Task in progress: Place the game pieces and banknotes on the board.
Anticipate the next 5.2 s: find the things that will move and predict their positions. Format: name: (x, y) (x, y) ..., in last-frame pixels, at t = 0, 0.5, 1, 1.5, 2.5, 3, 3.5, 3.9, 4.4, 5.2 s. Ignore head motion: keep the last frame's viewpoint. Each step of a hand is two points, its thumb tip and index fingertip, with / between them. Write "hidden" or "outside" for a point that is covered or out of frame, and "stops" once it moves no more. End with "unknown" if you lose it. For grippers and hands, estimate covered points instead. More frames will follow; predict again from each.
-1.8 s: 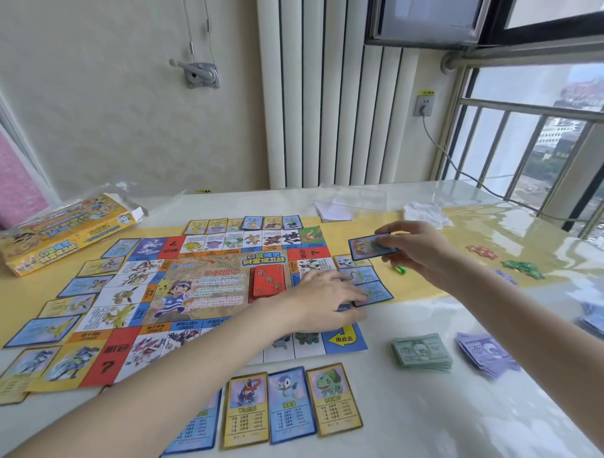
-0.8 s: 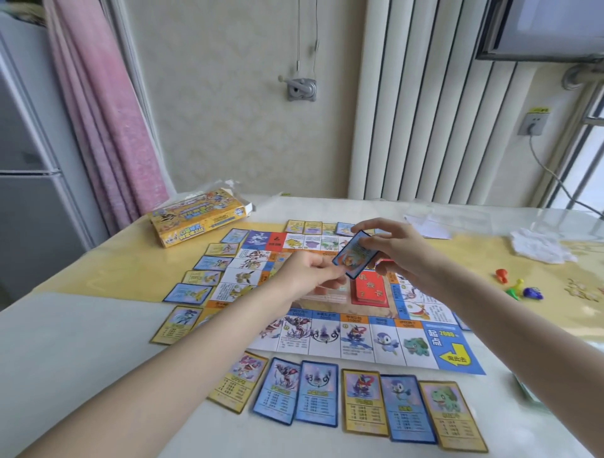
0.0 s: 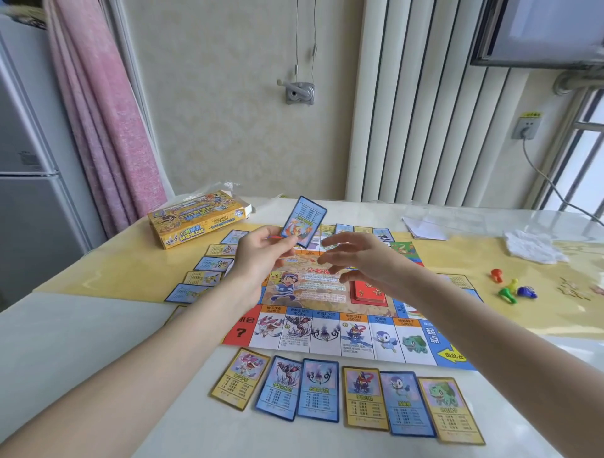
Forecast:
blue-bordered game card: (303, 222) (423, 201) (399, 232) stops
green pawn: (507, 295) (507, 295) hidden hidden (513, 299) (512, 283) (446, 332) stops
blue pawn: (527, 293) hidden hidden hidden (536, 293) (543, 297) (457, 330) stops
small white die: hidden hidden hidden hidden hidden (548, 300) (548, 300) (548, 300) (539, 303) (458, 346)
left hand: (298, 239)/(295, 234) (353, 219)/(359, 221) (387, 233)/(388, 227) (382, 224)/(385, 219) (493, 289)/(518, 290) (503, 281)/(500, 282) (446, 325)/(450, 324) (433, 321)/(447, 321) (453, 311)/(461, 308) (435, 296)/(441, 295)
right hand: (325, 258)/(320, 246) (428, 209)/(431, 200) (408, 229)/(405, 220) (411, 230)/(410, 221) (529, 298)/(522, 289) (540, 296)/(532, 287) (461, 328)/(446, 322) (461, 337)/(448, 318) (531, 300)/(539, 302) (504, 276)/(512, 267)

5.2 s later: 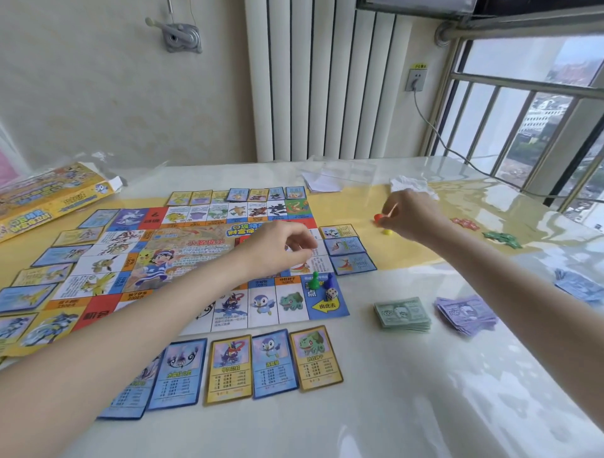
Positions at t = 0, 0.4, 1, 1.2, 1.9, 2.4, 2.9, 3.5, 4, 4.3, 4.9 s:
red pawn: (379, 218) (365, 223) (333, 234) (331, 244) (324, 279) (319, 302) stops
yellow pawn: (387, 230) (375, 235) (343, 246) (342, 258) (337, 296) (336, 303) stops
stack of green banknotes: (402, 314) (402, 314) (402, 314) (402, 314) (402, 314) (402, 314) (402, 322) (394, 219) (351, 188) (335, 182) (308, 198)
green banknote: hidden hidden hidden hidden hidden hidden hidden hidden hidden (349, 162) (367, 213)
left hand: (311, 249)/(318, 247) (316, 232)/(328, 235) (332, 247)/(340, 225) (324, 268)/(326, 262) (323, 301)/(324, 294) (321, 260)/(325, 258) (355, 269)/(367, 275) (348, 220)/(358, 208) (344, 183)/(368, 178) (341, 182)/(348, 177) (312, 197)/(314, 196)
right hand: (377, 219)/(385, 210) (391, 226)/(383, 225) (336, 238)/(336, 233) (339, 265)/(343, 263) (342, 302)/(331, 304) (381, 264)/(375, 267) (404, 328)/(396, 310) (382, 223)/(376, 200) (343, 181)/(340, 162) (345, 175)/(359, 177) (365, 214)/(378, 209)

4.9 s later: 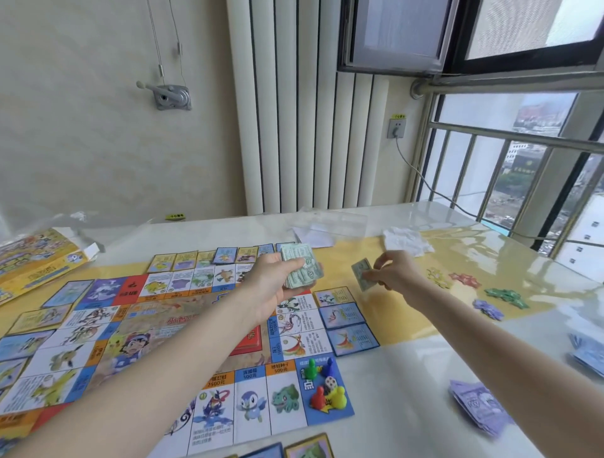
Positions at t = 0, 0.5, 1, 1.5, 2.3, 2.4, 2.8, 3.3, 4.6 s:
stack of green banknotes: (300, 265) (285, 266) (203, 226) (173, 236) outside outside outside outside (426, 300)
green banknote: (363, 274) (349, 268) stops
green banknote: hidden hidden (232, 228) (251, 242) stops
left hand: (304, 265)/(306, 261) (289, 263)/(289, 260) (217, 224)/(219, 229) (175, 238)/(184, 236) outside outside outside (55, 426)/(33, 439) (438, 322)/(433, 314)
right hand: (361, 275)/(375, 270) (347, 251)/(351, 251) (238, 224)/(240, 216) (262, 234)/(265, 232) outside outside outside outside (433, 303)/(407, 292)

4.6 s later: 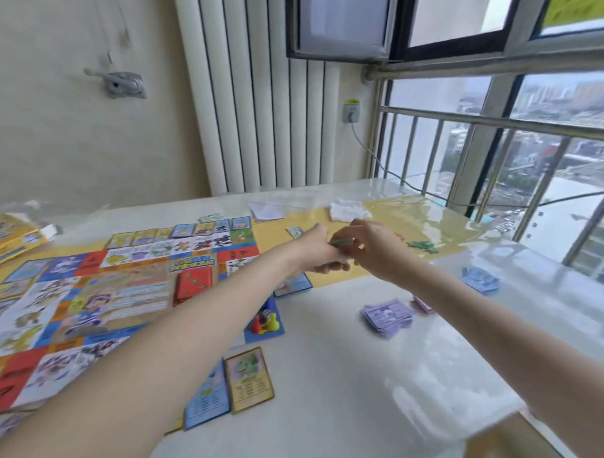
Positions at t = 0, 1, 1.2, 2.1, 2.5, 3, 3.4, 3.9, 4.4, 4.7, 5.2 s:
stack of green banknotes: (342, 243) (367, 256) stops
stack of purple banknotes: (387, 316) (387, 316) (393, 319) (382, 307) (309, 229) (271, 220) (244, 229) (200, 223) (101, 210) (101, 223) outside
purple banknote: hidden hidden hidden hidden hidden hidden hidden hidden (182, 209) (182, 222) (183, 222)
left hand: (350, 259)/(349, 254) (385, 295)/(366, 300) (393, 319)/(373, 308) (370, 279)/(355, 266) (311, 225)/(328, 223) (282, 222)/(282, 221) (257, 226)/(260, 227) (214, 227)/(208, 226) (121, 207)/(120, 210) (109, 213)/(119, 221) (17, 221)/(19, 214)
right hand: (348, 246)/(330, 240) (381, 241)/(372, 243) (392, 306)/(377, 296) (374, 298)/(379, 294) (305, 229)/(310, 223) (283, 216)/(287, 221) (311, 249)/(318, 250) (218, 215)/(221, 213) (191, 207)/(193, 199) (194, 211)/(196, 206) (16, 219)/(26, 220)

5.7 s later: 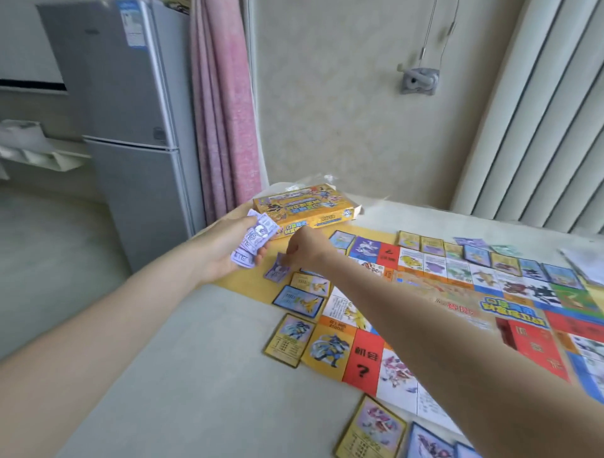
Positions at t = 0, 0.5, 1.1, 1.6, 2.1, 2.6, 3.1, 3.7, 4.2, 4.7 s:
stack of purple banknotes: (255, 238) (304, 278) outside outside outside outside outside outside stops
purple banknote: hidden (333, 275) outside outside stops
left hand: (262, 227)/(274, 224) (328, 289)/(330, 287) outside outside outside outside outside outside outside outside
right hand: (281, 259)/(292, 259) (335, 279)/(343, 283) outside outside outside outside outside outside outside outside

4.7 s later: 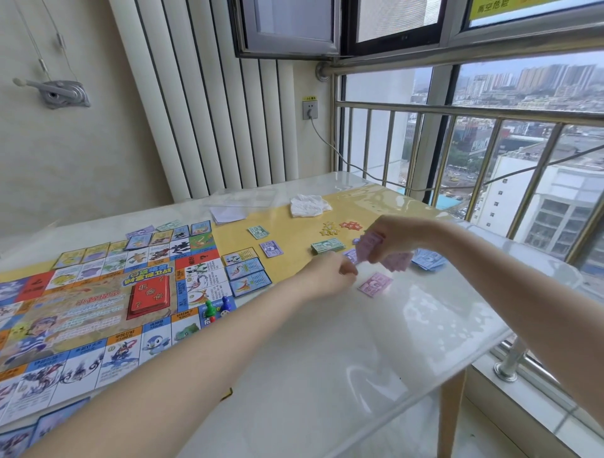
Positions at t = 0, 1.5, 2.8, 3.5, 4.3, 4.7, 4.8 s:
stack of pink banknotes: (382, 251) (236, 235) (102, 241) outside outside outside outside
pink banknote: hidden hidden hidden (108, 240) (50, 251) stops
left hand: (351, 273)/(359, 276) (241, 233)/(252, 232) (127, 246)/(126, 237) (8, 256)/(13, 249) outside outside outside
right hand: (369, 261)/(367, 252) (243, 229)/(253, 222) (134, 237)/(132, 230) (115, 228)/(117, 227) outside outside outside

